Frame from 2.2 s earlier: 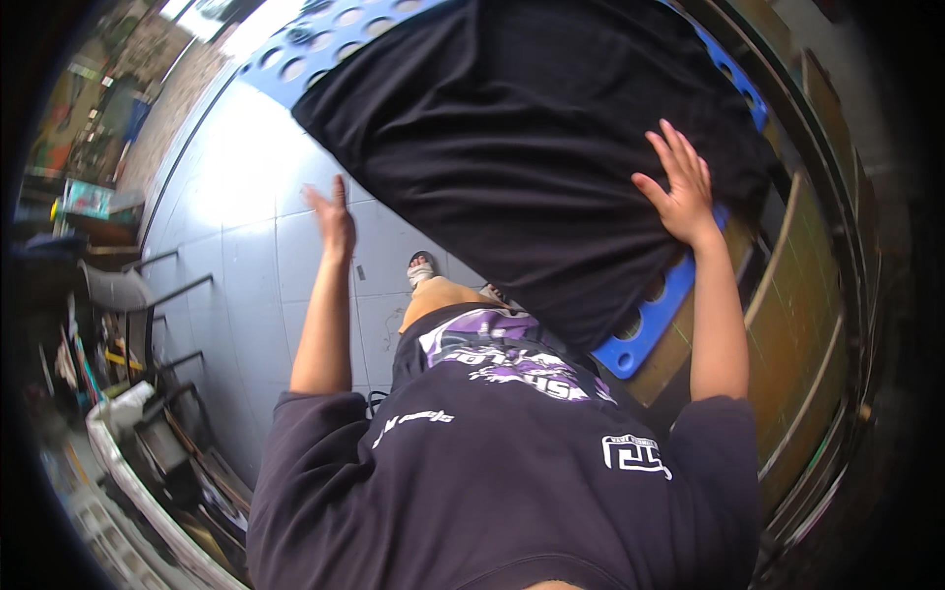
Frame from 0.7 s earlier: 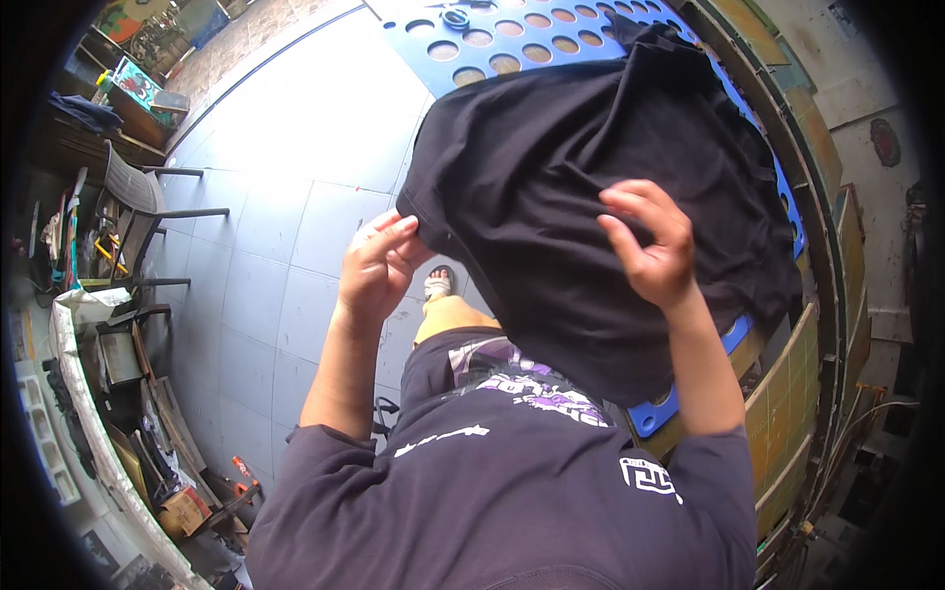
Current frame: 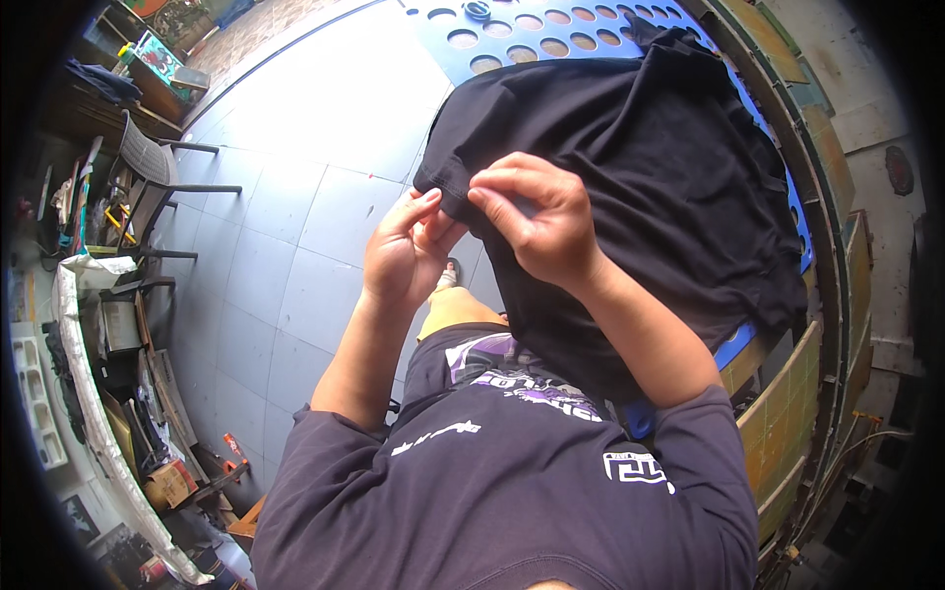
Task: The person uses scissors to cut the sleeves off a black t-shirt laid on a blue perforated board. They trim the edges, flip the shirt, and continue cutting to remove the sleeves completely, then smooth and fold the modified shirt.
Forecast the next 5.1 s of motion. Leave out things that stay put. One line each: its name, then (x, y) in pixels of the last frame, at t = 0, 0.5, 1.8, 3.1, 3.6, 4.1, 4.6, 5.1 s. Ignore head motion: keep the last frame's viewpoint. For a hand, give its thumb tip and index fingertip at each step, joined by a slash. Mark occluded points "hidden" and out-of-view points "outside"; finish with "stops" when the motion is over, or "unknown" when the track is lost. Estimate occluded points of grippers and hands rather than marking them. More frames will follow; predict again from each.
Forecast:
black t-shirt: (628, 199) (644, 196) (640, 212) (623, 229) (628, 237) (630, 233) (624, 219) (629, 219)
left hand: (430, 191)/(438, 182) (459, 209)/(466, 194) (628, 29)/(625, 29) (542, 145)/(570, 139) (666, 245)/(677, 226) (654, 221)/(664, 216) (641, 258)/(647, 252) (622, 279)/(640, 269)
right hand: (479, 193)/(477, 185) (433, 167)/(410, 120) (681, 253)/(706, 231) (705, 257)/(719, 212) (703, 264)/(711, 250) (691, 290)/(699, 276) (681, 295)/(689, 285) (671, 264)/(676, 254)

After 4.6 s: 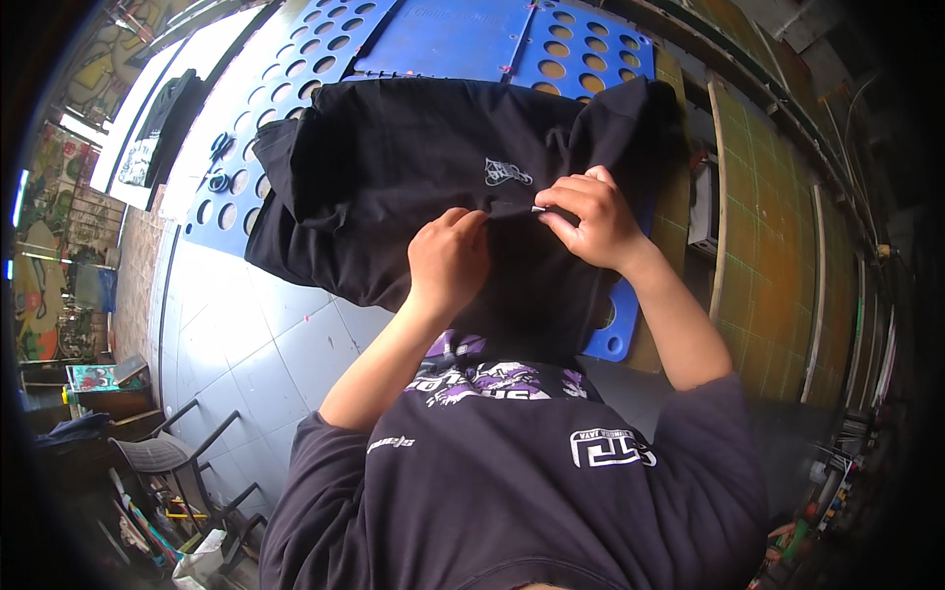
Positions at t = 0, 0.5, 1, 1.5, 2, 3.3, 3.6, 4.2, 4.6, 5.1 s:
black t-shirt: (458, 199) (462, 195) (449, 194) (460, 196) (436, 204) stops
left hand: (481, 229)/(482, 218) (481, 262)/(485, 241) (484, 233)/(479, 198) (455, 194)/(457, 188) (270, 360)/(272, 365) (242, 177)/(233, 171) (267, 143)/(264, 131) (250, 130)/(256, 124) (216, 99)/(226, 97) (248, 55)/(254, 46)
right hand: (546, 217)/(542, 204) (512, 204)/(511, 190) (531, 170)/(528, 172) (522, 187)/(525, 186) (526, 189)/(531, 186) (414, 137)/(427, 128) (395, 128)/(408, 119) (389, 116)/(399, 106) (324, 122)/(337, 108) (315, 108)/(320, 98)

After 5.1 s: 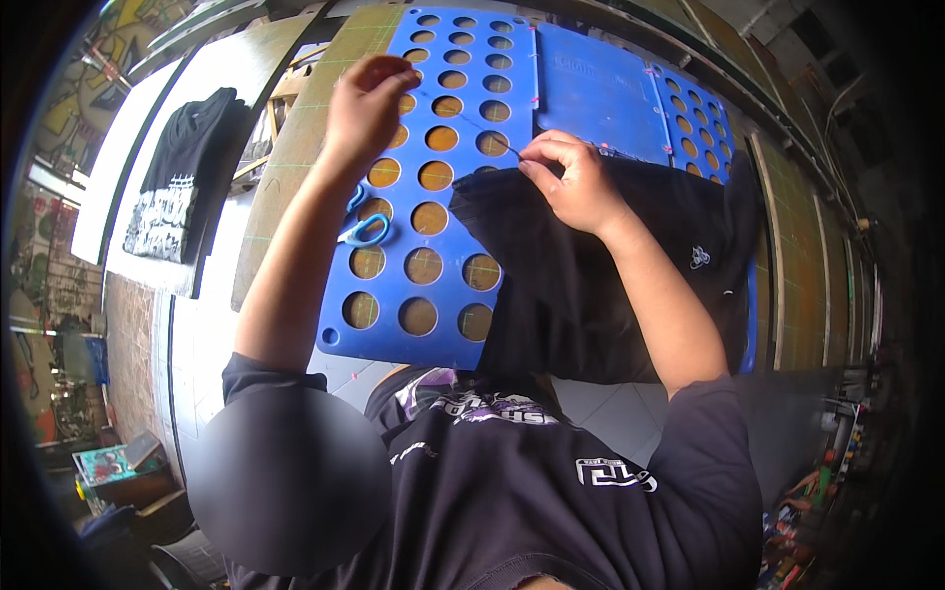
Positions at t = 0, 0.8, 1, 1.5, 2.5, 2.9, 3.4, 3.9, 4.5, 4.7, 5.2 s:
blue-handled scissors: (351, 224) (351, 224) (351, 224) (351, 224) (351, 224) (351, 224) (328, 237) (363, 273) (612, 187) (613, 183) (609, 176)
left hand: (415, 79)/(415, 67) (455, 127)/(461, 124) (432, 57)/(418, 41) (490, 181)/(493, 178) (355, 150)/(361, 146) (327, 124)/(334, 119) (360, 69)/(385, 57) (395, 90)/(431, 54) (366, 113)/(372, 101) (343, 116)/(340, 76) (470, 185)/(477, 181)
right hand: (521, 175)/(521, 161) (534, 249)/(551, 205) (532, 249)/(549, 207) (531, 247)/(549, 208) (534, 248)/(547, 209) (538, 243)/(546, 204) (361, 230)/(335, 202) (425, 295)/(415, 280) (644, 221)/(635, 186) (633, 215)/(629, 181) (622, 213)/(619, 176)

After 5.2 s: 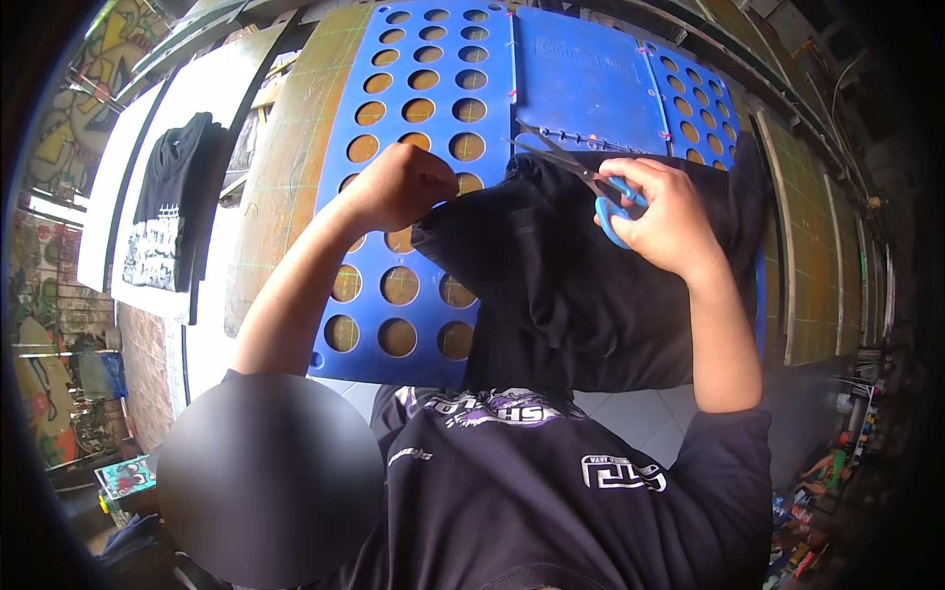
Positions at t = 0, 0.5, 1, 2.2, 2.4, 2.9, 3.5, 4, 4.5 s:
black t-shirt: (598, 273) (598, 273) (598, 273) (598, 273) (598, 273) (598, 273) (617, 256) (645, 270) (660, 273)
blue-handled scissors: (591, 177) (532, 204) (514, 200) (612, 153) (630, 169) (776, 246) (798, 312) (817, 316) (786, 324)
left hand: (445, 194)/(453, 188) (444, 175)/(452, 174) (450, 173)/(461, 171) (269, 416)/(263, 418) (282, 395)/(273, 411) (363, 361)/(328, 367) (684, 294)/(666, 301) (676, 308)/(665, 301) (687, 309)/(682, 307)
right hand: (609, 214)/(604, 174) (565, 232)/(550, 191) (546, 225)/(531, 188) (612, 184)/(617, 149) (630, 194)/(634, 159) (736, 247)/(746, 216) (752, 315)/(765, 283) (773, 295)/(778, 275) (725, 290)/(723, 279)

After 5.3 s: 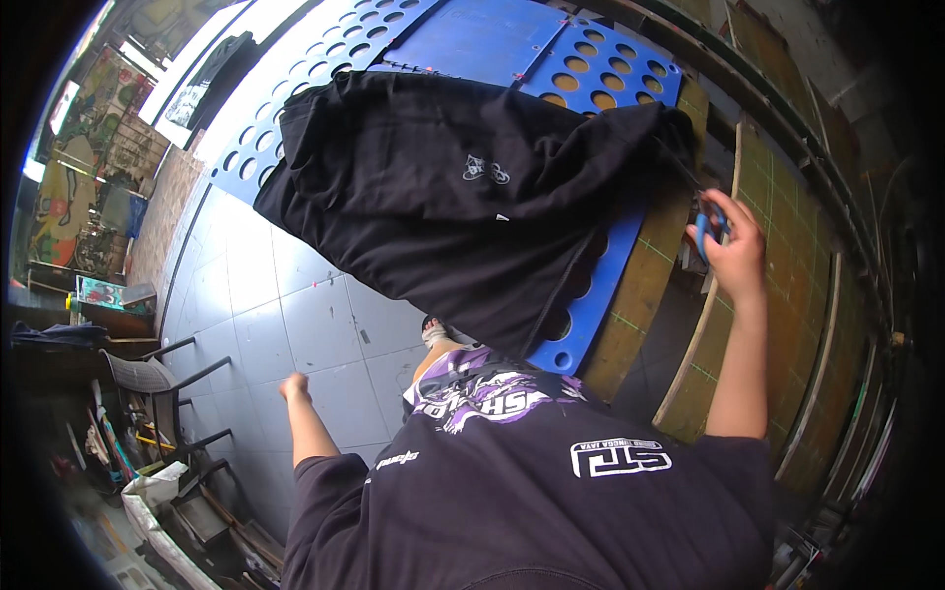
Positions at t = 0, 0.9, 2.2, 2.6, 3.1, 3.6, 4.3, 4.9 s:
black t-shirt: (465, 199) (486, 201) (468, 174) (437, 172) (425, 167) (429, 170) (429, 191) (429, 189)
blue-handled scissors: (700, 204) (778, 336) (778, 336) (778, 336) (778, 336) (751, 331) (668, 198) (587, 154)
left hand: (307, 356)/(294, 360) (411, 140)/(414, 132) (569, 257)/(558, 194) (513, 215)/(494, 182) (472, 134)/(477, 125) (470, 130)/(468, 133) (468, 131)/(469, 136) (490, 134)/(491, 140)
right hand: (699, 235)/(715, 201) (702, 270)/(743, 222) (619, 196)/(628, 185) (591, 177)/(594, 184) (715, 284)/(741, 253) (737, 350)/(755, 332) (669, 247)/(663, 206) (584, 193)/(570, 154)

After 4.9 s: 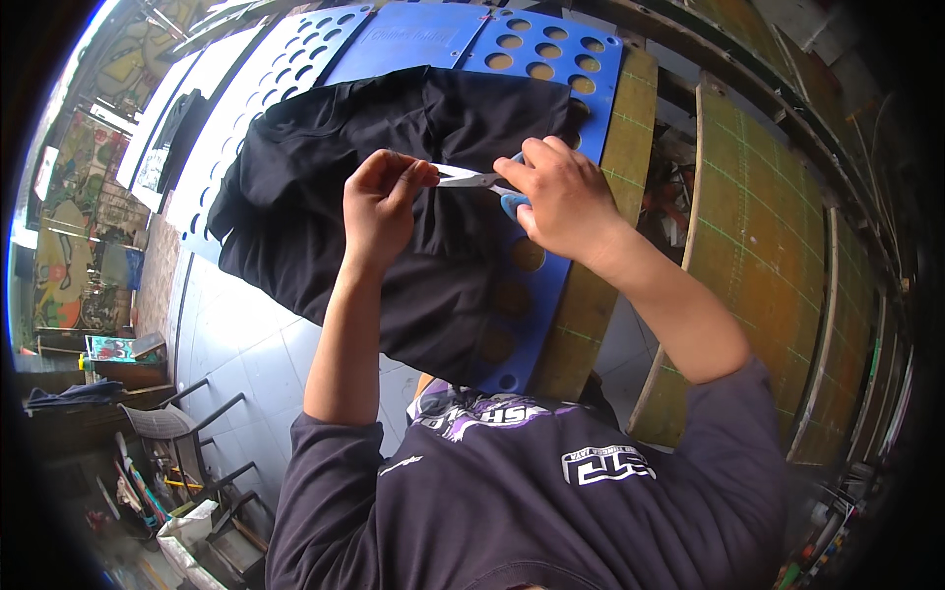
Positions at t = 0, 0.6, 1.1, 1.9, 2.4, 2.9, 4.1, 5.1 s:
black t-shirt: (384, 221) (387, 219) (385, 223) (385, 221) (385, 220) (382, 214) (382, 214) (213, 224)
blue-handled scissors: (490, 180) (486, 186) (476, 184) (480, 192) (459, 192) (704, 219) (725, 259) hidden
left hand: (421, 163)/(423, 169) (427, 164)/(429, 169) (427, 166)/(427, 172) (405, 160)/(410, 162) (399, 163)/(402, 165) (278, 362)/(268, 367) (469, 329)/(427, 316) unknown
right hand: (526, 198)/(505, 163) (511, 188)/(504, 178) (504, 192)/(484, 165) (517, 193)/(502, 171) (503, 193)/(486, 170) (708, 238)/(710, 202) (738, 229)/(747, 197) outside

